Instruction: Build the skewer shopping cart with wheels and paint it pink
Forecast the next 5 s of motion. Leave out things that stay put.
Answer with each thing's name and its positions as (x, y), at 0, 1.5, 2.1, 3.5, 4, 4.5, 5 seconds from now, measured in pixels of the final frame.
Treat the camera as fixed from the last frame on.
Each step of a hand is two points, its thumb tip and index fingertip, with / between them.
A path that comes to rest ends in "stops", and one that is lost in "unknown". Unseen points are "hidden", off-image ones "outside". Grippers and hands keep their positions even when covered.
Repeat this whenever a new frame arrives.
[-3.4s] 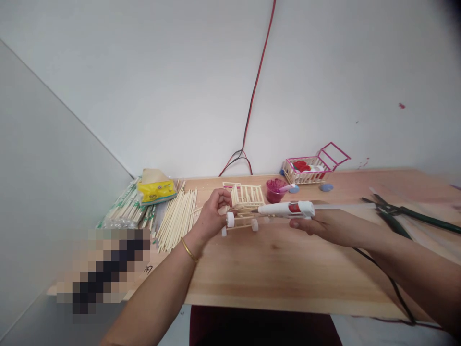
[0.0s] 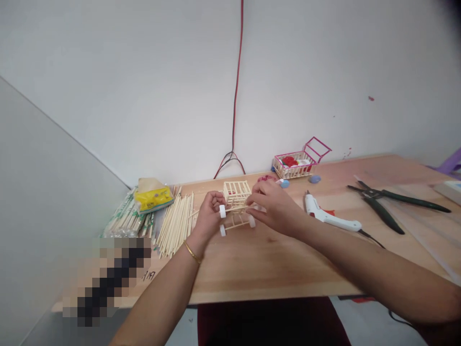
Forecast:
right hand: (248, 207)/(249, 206) (246, 201)/(247, 198) (246, 201)/(244, 204) (242, 208)/(246, 189) (244, 205)/(248, 195) stops

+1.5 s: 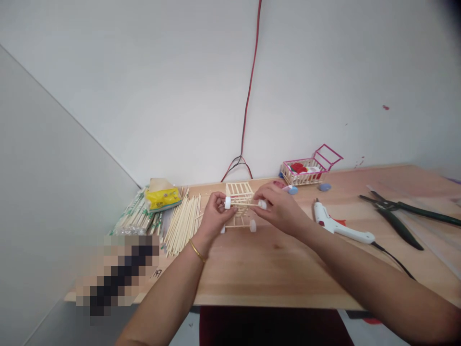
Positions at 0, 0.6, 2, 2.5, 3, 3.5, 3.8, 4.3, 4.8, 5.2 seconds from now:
left hand: (238, 208)/(225, 198) (240, 210)/(227, 199) (240, 209)/(225, 201) (244, 212)/(228, 201) (245, 212)/(229, 204) (246, 213)/(229, 204) (242, 211)/(230, 204) stops

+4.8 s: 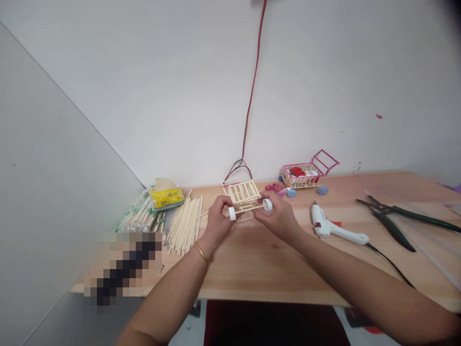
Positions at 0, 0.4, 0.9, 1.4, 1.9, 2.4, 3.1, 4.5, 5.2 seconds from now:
left hand: (242, 212)/(232, 206) (240, 211)/(230, 203) (234, 210)/(232, 207) (233, 209)/(232, 205) (239, 211)/(242, 212) (238, 208)/(225, 199) (244, 208)/(231, 202) (237, 210)/(229, 197) (233, 206)/(230, 199)
right hand: (256, 208)/(258, 200) (251, 210)/(255, 201) (258, 200)/(262, 205) (274, 192)/(270, 194) (252, 210)/(247, 209) (289, 181)/(283, 188) (251, 208)/(256, 195) (249, 215)/(251, 194) (249, 213)/(249, 197)

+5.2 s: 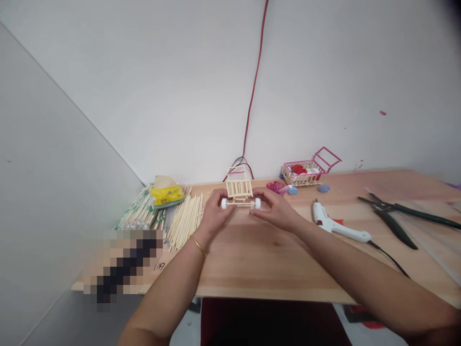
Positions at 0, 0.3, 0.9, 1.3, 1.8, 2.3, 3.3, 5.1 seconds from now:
white hot glue gun: (333, 225) (333, 225) (333, 225) (333, 225) (333, 225) (333, 225) (333, 225) (300, 209)
left hand: (234, 204)/(231, 196) (234, 203)/(227, 192) (234, 203)/(227, 193) (239, 207)/(229, 195) (243, 209)/(232, 200) (246, 208)/(230, 197) (240, 207)/(221, 181) (237, 204)/(216, 183)
right hand: (251, 211)/(250, 195) (251, 211)/(250, 195) (256, 211)/(252, 198) (251, 210)/(256, 196) (254, 205)/(258, 196) (257, 205)/(259, 197) (254, 205)/(257, 198) (292, 222)/(289, 228)

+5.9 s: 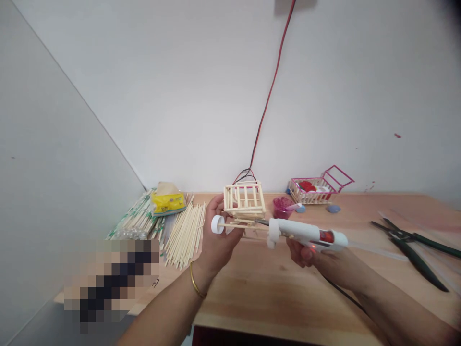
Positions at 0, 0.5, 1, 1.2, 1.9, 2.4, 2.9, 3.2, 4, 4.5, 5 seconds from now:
white hot glue gun: (308, 235) (320, 240) (333, 246) (342, 259) (355, 263) stops

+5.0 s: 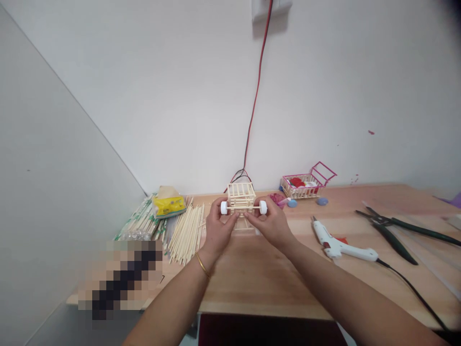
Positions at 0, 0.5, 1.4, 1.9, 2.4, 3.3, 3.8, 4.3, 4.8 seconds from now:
unpainted skewer cart with white wheels: (242, 204) (242, 205) (241, 200) (222, 197) (228, 197) (229, 197) (245, 202) (249, 211) (249, 205)
left hand: (237, 213)/(228, 200) (241, 215)/(230, 199) (236, 214)/(227, 201) (222, 204)/(211, 196) (226, 206)/(215, 195) (225, 206)/(216, 196) (235, 215)/(232, 204) (236, 215)/(236, 204) (244, 221)/(228, 194)
right hand: (246, 211)/(254, 208) (246, 212)/(255, 209) (243, 213)/(245, 217) (262, 200)/(262, 204) (248, 213)/(254, 213) unknown

